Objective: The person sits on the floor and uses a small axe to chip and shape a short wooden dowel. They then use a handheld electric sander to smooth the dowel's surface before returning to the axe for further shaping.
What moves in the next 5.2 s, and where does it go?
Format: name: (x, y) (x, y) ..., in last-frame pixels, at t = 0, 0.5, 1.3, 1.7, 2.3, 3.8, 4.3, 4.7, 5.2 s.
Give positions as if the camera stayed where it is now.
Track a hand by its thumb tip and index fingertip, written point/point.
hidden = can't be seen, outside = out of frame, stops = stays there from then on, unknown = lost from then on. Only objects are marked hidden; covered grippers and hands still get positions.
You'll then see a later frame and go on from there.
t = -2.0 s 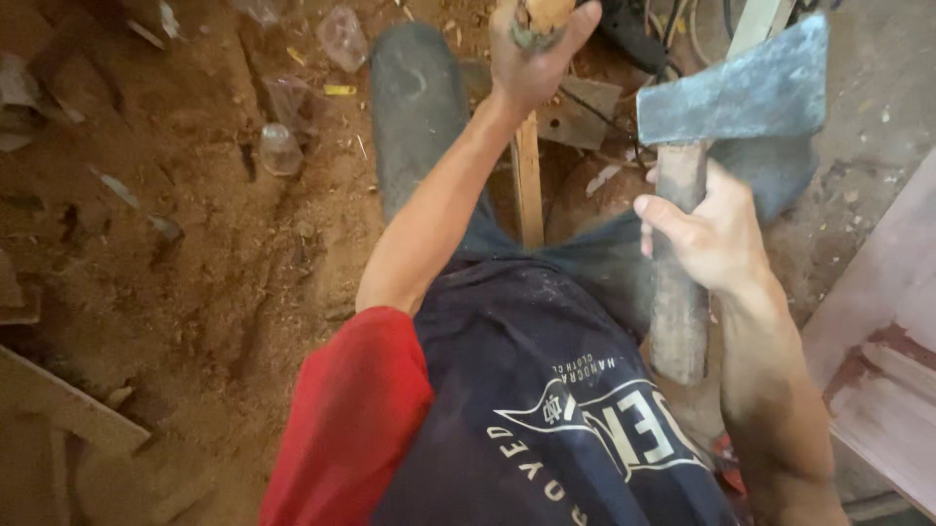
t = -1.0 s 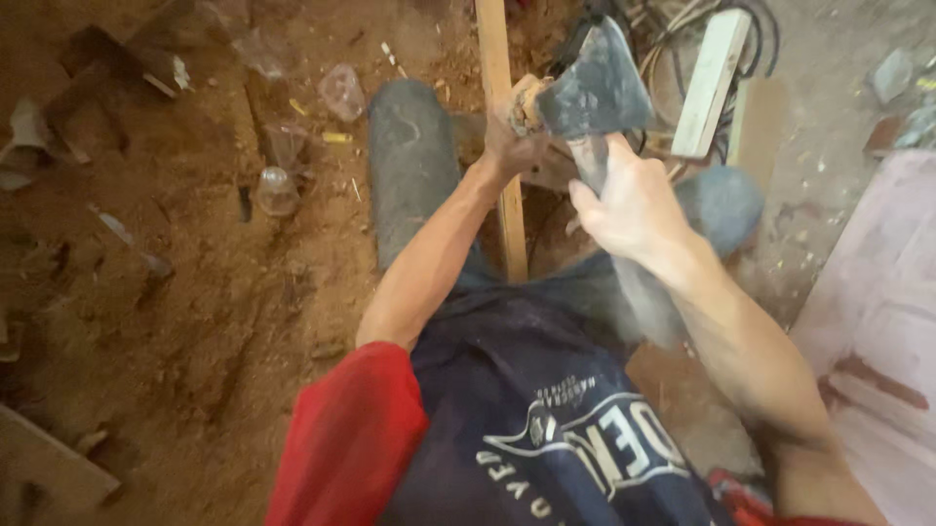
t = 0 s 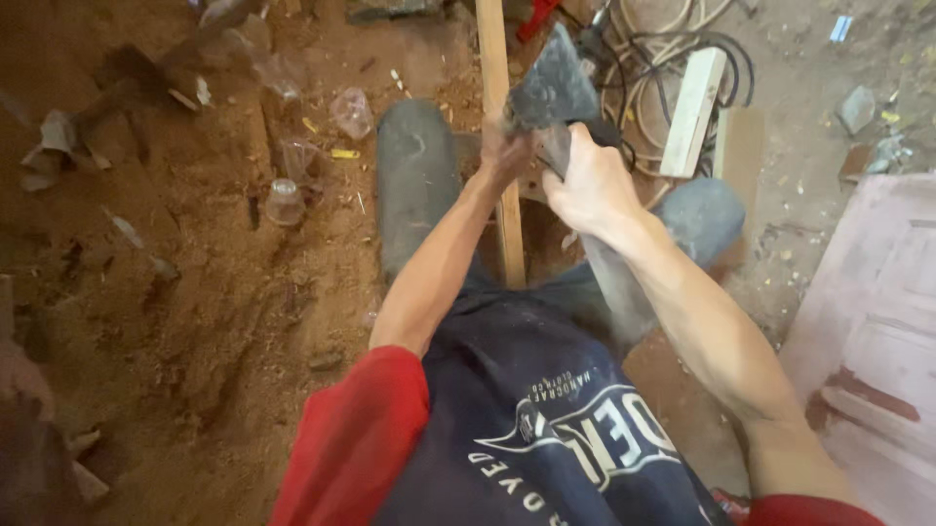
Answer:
small axe with wooden handle: (559, 146) (565, 157) (678, 118) (576, 163) (606, 208) (610, 228) (617, 211) (604, 230) (611, 228)
chisel with dowel-like wooden handle: (510, 124) (518, 135) (523, 116) (517, 131) (529, 112) (541, 84) (539, 81) (537, 80) (533, 98)
left hand: (553, 110)/(551, 102) (554, 130)/(544, 132) (556, 126)/(542, 132) (548, 110)/(542, 103) (546, 67)/(533, 60) (558, 63)/(545, 58) (546, 67)/(533, 58) (540, 63)/(524, 55) (538, 73)/(516, 51)
right hand: (555, 179)/(566, 135) (570, 150)/(581, 154) (616, 144)/(642, 122) (569, 192)/(583, 162) (589, 224)/(593, 213) (592, 248)/(596, 241) (597, 246)/(596, 238) (586, 247)/(589, 243) (593, 257)/(594, 251)

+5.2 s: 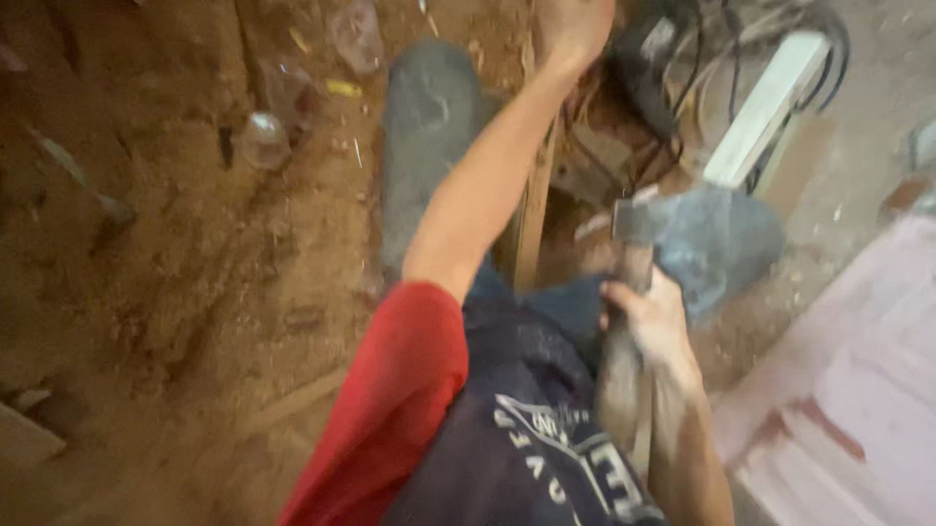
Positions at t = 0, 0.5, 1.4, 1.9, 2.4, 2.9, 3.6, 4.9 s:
small axe with wooden handle: (635, 263) (632, 275) (689, 313) (698, 265) (612, 300) (627, 244) (671, 298) (664, 245)
chisel with dowel-like wooden handle: (584, 65) (574, 80) (603, 128) (579, 112) (559, 172) (559, 163) (611, 90) (587, 122)
left hand: (599, 28)/outside (603, 20)/(597, 12) (649, 138)/(626, 135) (612, 143)/(591, 134) (582, 163)/(588, 135) (605, 181)/(591, 164) (676, 126)/(642, 125) (629, 131)/(625, 120)
right hand: (606, 291)/(608, 282) (608, 293)/(609, 286) (652, 333)/(661, 315) (666, 301)/(700, 283) (593, 300)/(632, 264) (613, 261)/(629, 246) (636, 313)/(643, 301) (638, 266)/(678, 239)

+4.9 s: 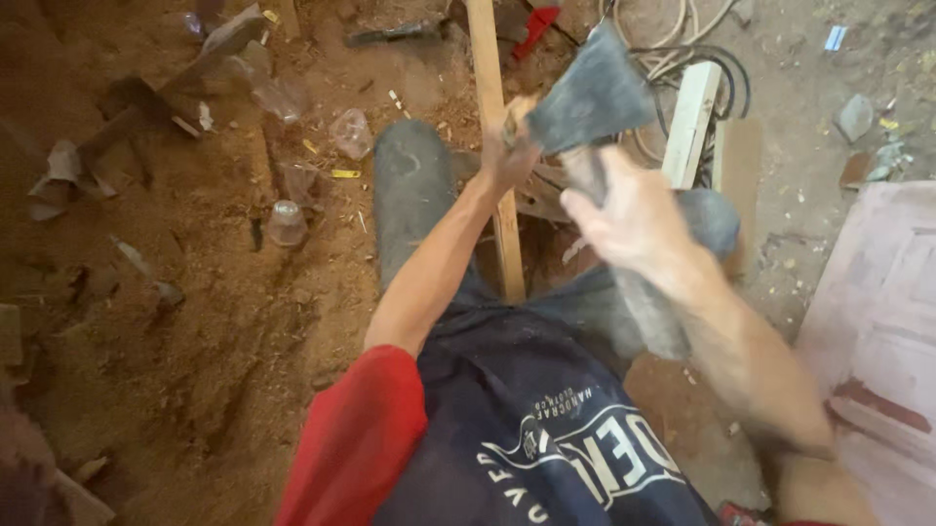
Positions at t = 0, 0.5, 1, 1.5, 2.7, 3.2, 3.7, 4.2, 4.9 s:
small axe with wooden handle: (585, 171) (565, 173) (556, 179) (555, 173) (569, 160) (615, 165) (711, 128) (665, 117) (582, 220)
chisel with dowel-like wooden handle: (516, 123) (510, 152) (505, 157) (502, 146) (508, 150) (514, 120) (527, 127) (522, 132) hidden
left hand: (549, 121)/(544, 113) (531, 126)/(527, 135) (531, 124)/(523, 121) (537, 131)/(534, 121) (540, 147)/(523, 132) (550, 116)/(537, 123) (557, 138)/(546, 134) (545, 131)/(536, 133) (539, 93)/(533, 101)
right hand: (570, 190)/(596, 166) (555, 187)/(578, 158) (546, 188)/(566, 153) (547, 191)/(567, 159) (557, 193)/(574, 168) (586, 192)/(599, 178) (614, 185)/(620, 162) (569, 159)/(590, 136) (566, 249)/(563, 244)

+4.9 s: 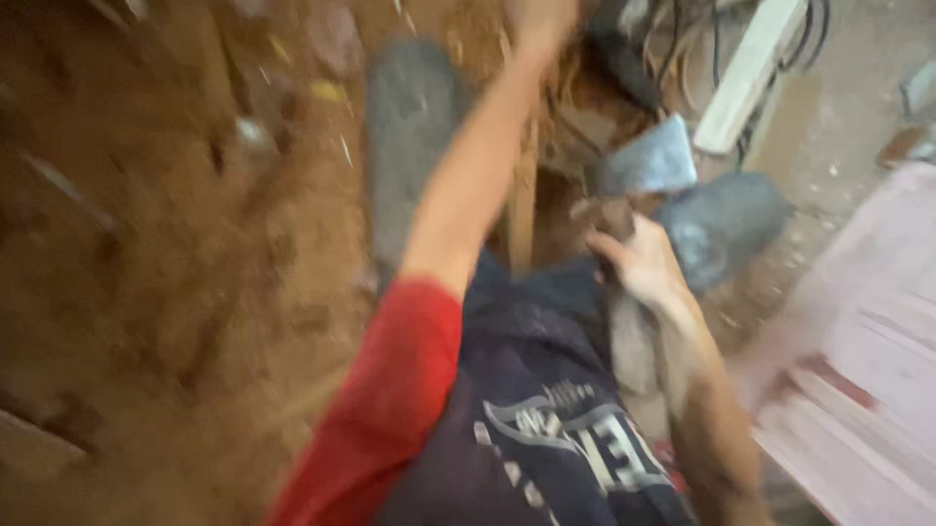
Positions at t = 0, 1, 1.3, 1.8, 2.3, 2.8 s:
small axe with wooden handle: (616, 219) (626, 257) (771, 299) (834, 311) (771, 254) (605, 246)
chisel with dowel-like wooden handle: hidden (540, 40) (561, 107) (543, 133) (549, 83) (550, 86)
left hand: (591, 29)/(580, 37) (583, 55)/(564, 72) (600, 107)/(580, 97) (586, 138)/(567, 129) (586, 101)/(567, 94) (562, 88)/(572, 95)
right hand: (592, 252)/(588, 242) (602, 273)/(609, 265) (706, 302)/(717, 282) (709, 308)/(750, 276) (691, 277)/(730, 261) (581, 268)/(602, 243)

